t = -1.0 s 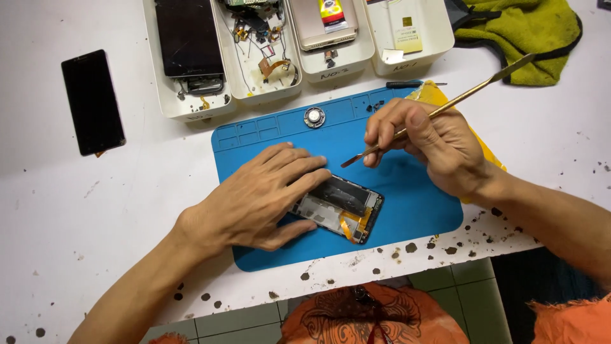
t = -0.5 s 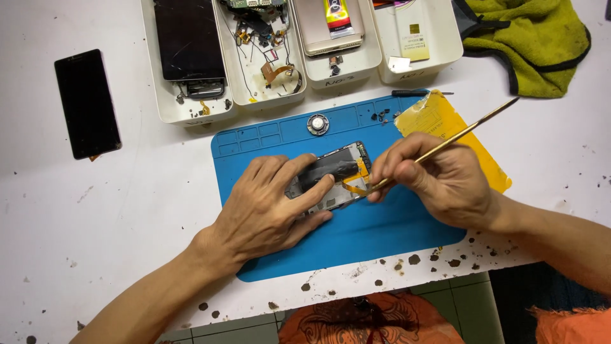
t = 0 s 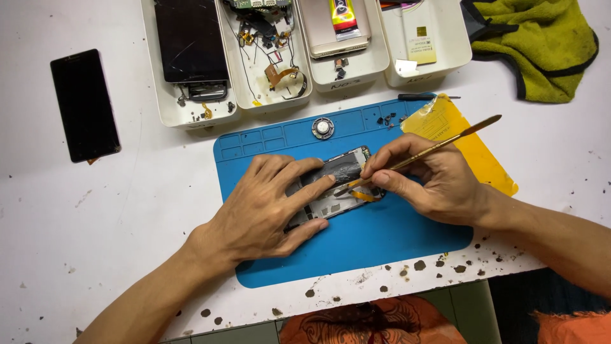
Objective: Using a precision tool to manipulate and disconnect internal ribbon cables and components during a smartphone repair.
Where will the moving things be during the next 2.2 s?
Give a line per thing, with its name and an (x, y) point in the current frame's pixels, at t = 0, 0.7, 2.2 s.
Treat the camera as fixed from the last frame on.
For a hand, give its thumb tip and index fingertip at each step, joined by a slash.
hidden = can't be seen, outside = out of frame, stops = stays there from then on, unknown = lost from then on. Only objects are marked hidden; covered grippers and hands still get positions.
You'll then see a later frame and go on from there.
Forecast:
right hand: (379, 179)/(374, 168) (393, 170)/(376, 172) (399, 175)/(382, 179)

